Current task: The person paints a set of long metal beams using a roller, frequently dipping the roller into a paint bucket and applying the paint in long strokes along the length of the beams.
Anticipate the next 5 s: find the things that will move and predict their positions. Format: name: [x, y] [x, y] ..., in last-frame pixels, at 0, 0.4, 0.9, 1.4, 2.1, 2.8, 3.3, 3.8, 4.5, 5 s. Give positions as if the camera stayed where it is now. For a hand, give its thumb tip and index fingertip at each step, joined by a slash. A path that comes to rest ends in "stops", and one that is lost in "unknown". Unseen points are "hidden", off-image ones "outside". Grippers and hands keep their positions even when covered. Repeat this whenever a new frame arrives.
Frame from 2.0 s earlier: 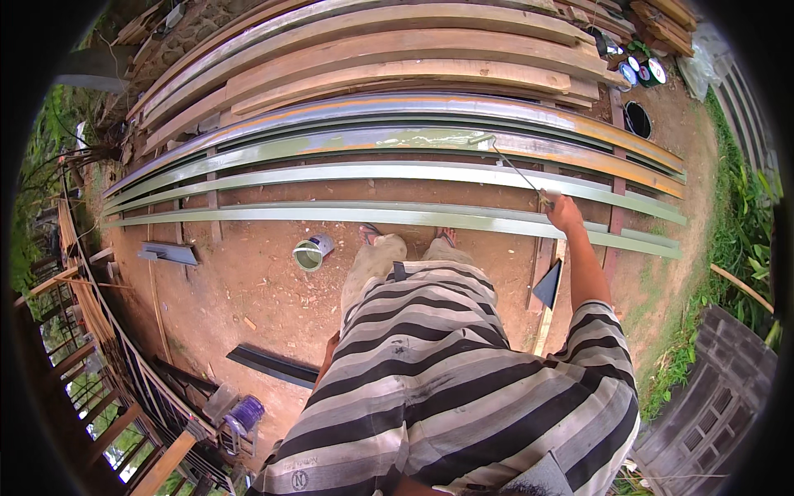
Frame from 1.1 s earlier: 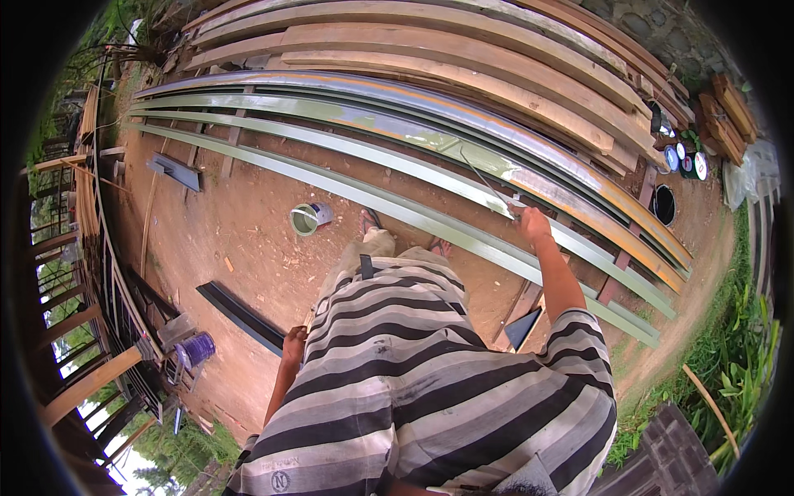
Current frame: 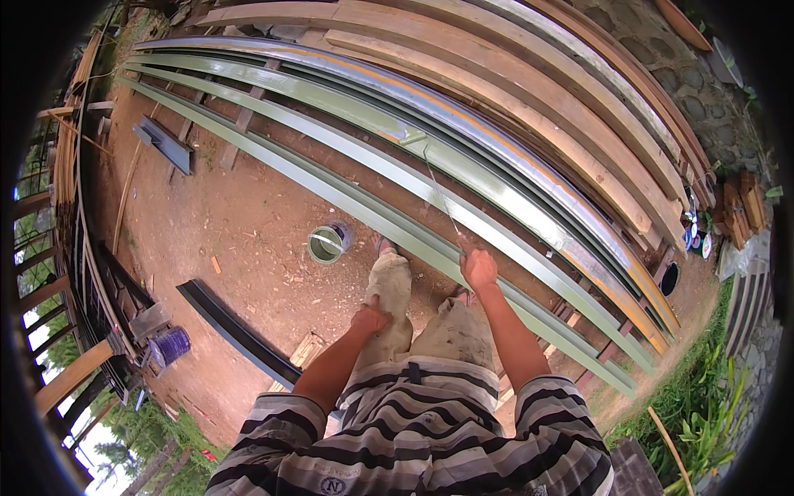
long-handled paint roller: [440, 196] [406, 173] [381, 154] [395, 163] [341, 135] [348, 143] [395, 168] [374, 157] [347, 139] [392, 166]
left hand: [387, 314]/[371, 296] [380, 299]/[367, 288] [375, 292]/[369, 286] [374, 290]/[367, 284] [375, 296]/[368, 291] stops
right hand: [465, 258]/[461, 235] [430, 238]/[427, 213] [407, 217]/[401, 194] [418, 231]/[414, 205] [358, 190]/[356, 166] [357, 196]/[360, 176] [410, 227]/[411, 206] [384, 213]/[387, 194] [358, 184]/[360, 168] [404, 220]/[407, 202]

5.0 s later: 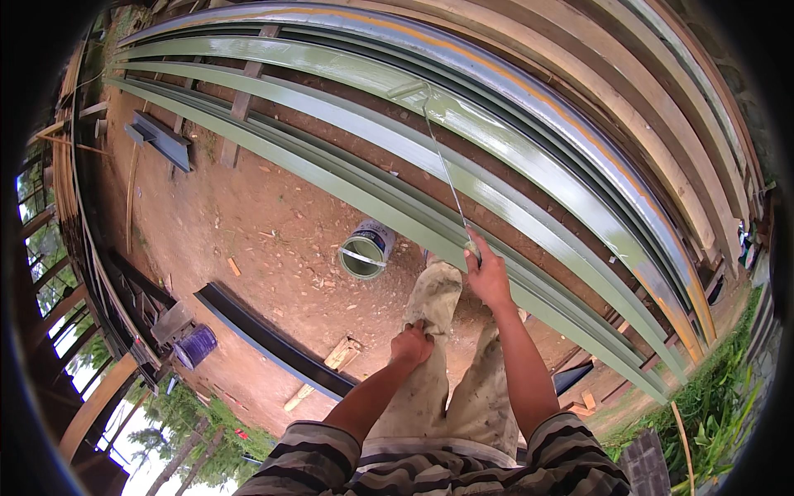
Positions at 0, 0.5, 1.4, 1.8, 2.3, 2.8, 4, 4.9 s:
long-handled paint roller: [448, 176] [538, 222] [631, 315] [556, 251] [392, 151] [345, 124] [609, 288] [655, 342]
left hand: [431, 336]/[420, 324] [444, 345]/[431, 330] [471, 363]/[459, 350] [462, 358]/[450, 345] [444, 348]/[434, 338] [439, 350]/[431, 338] [479, 361]/[466, 347] [524, 379]/[516, 361]
right hand: [470, 255]/[472, 229] [555, 292]/[557, 270] [630, 373]/[633, 359] [563, 323]/[567, 303] [413, 218]/[415, 196] [374, 177]/[376, 157] [608, 341]/[611, 323] [652, 387]/[656, 374]

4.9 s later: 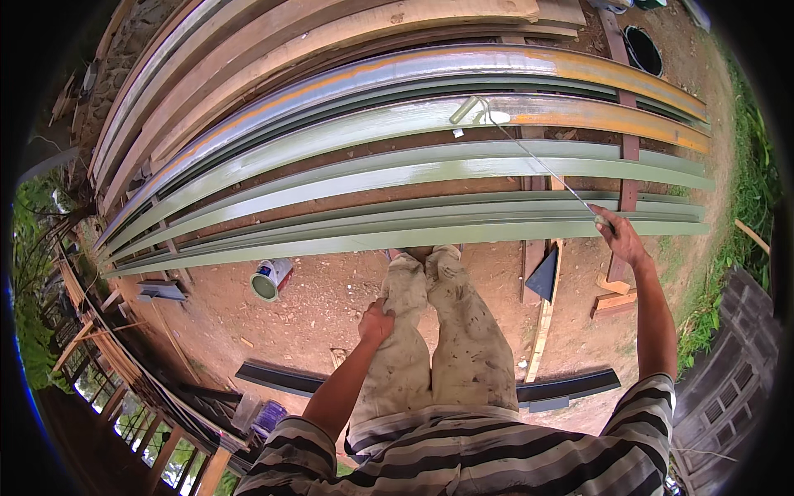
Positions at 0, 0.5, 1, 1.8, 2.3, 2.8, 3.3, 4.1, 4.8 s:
long-handled paint roller: [546, 167] [450, 177] [391, 191] [590, 173] [648, 190] [616, 193] [658, 193] [677, 195] [591, 180]
left hand: [393, 312]/[383, 298] [396, 313]/[390, 299] [404, 316]/[398, 302] [437, 320]/[428, 309] [438, 317]/[427, 304] [434, 313]/[424, 302] [431, 311]/[421, 300] [431, 314]/[421, 304] [435, 316]/[425, 306]
right hand: [602, 226]/[594, 205] [503, 244]/[497, 221] [442, 250]/[436, 229] [633, 227]/[629, 211] [671, 253]/[668, 238] [604, 260]/[608, 241] [663, 260]/[663, 242] [696, 248]/[691, 236] [627, 234]/[618, 216]

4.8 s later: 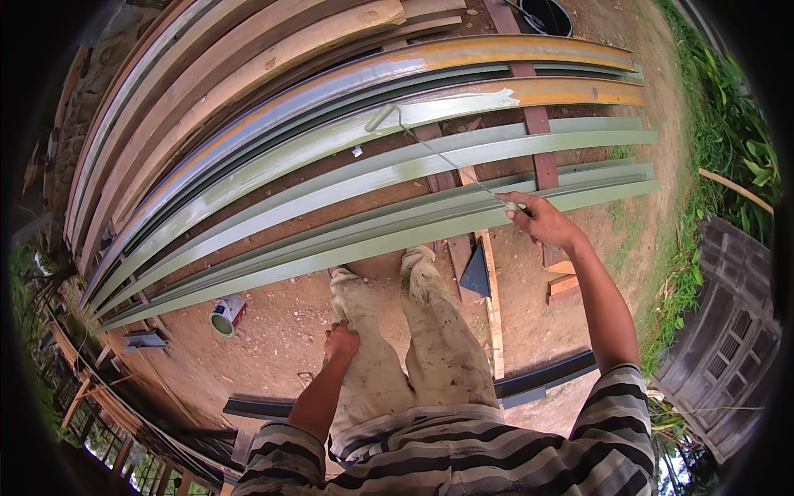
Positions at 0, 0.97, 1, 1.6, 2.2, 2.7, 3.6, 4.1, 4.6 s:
long-handled paint roller: [457, 169] [457, 175] [453, 178] [422, 181] [406, 183] [399, 186] [381, 196] [393, 197] [508, 171]
right hand: [513, 216]/[501, 198] [500, 248]/[494, 230] [491, 250]/[485, 232] [458, 247]/[453, 226] [446, 249]/[441, 226] [442, 261]/[434, 233] [433, 283]/[420, 256] [431, 280]/[430, 255] [539, 243]/[539, 223]

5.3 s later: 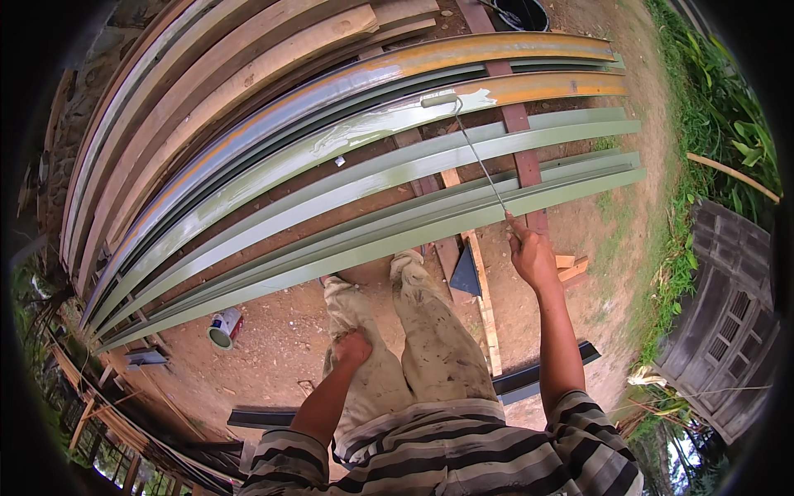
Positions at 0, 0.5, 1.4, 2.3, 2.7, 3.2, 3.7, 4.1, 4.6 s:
long-handled paint roller: [481, 164] [463, 166] [310, 203] [336, 189] [278, 229] [304, 209] [288, 223] [284, 229] [246, 252]
left hand: [365, 341]/[360, 331] [367, 329]/[362, 318] [291, 350]/[286, 340] [289, 357]/[286, 345] [286, 359]/[284, 347] [291, 356]/[288, 343] [294, 359]/[287, 347] [299, 360]/[294, 349] [269, 366]/[265, 358]
right hand: [514, 236]/[510, 214] [470, 257]/[476, 229] [277, 273]/[300, 257] [304, 238]/[319, 225] [264, 298]/[275, 282] [280, 276]/[290, 261] [271, 288]/[283, 273] [270, 291]/[278, 274] [236, 302]/[245, 286]

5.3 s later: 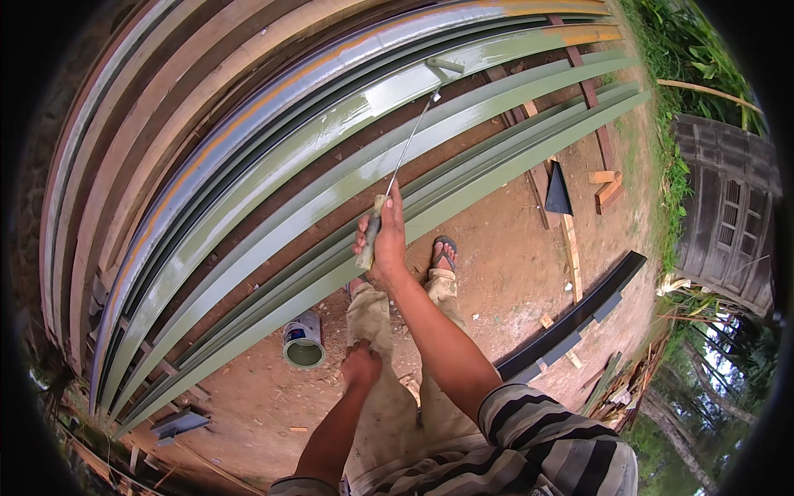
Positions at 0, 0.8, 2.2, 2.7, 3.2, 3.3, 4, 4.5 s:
long-handled paint roller: [408, 143] [465, 94] [558, 62] [537, 73] [559, 92] [555, 95] [525, 131] [552, 109]
left hand: [374, 352]/[367, 344] [369, 343]/[361, 334] [423, 337]/[413, 333] stops
right hand: [390, 200]/[394, 183] [430, 179]/[454, 148] [541, 106]/[549, 91] [516, 135]/[530, 118] [552, 155]/[557, 139] [549, 158]/[554, 143] [533, 211]/[538, 184] [554, 181]/[558, 159]

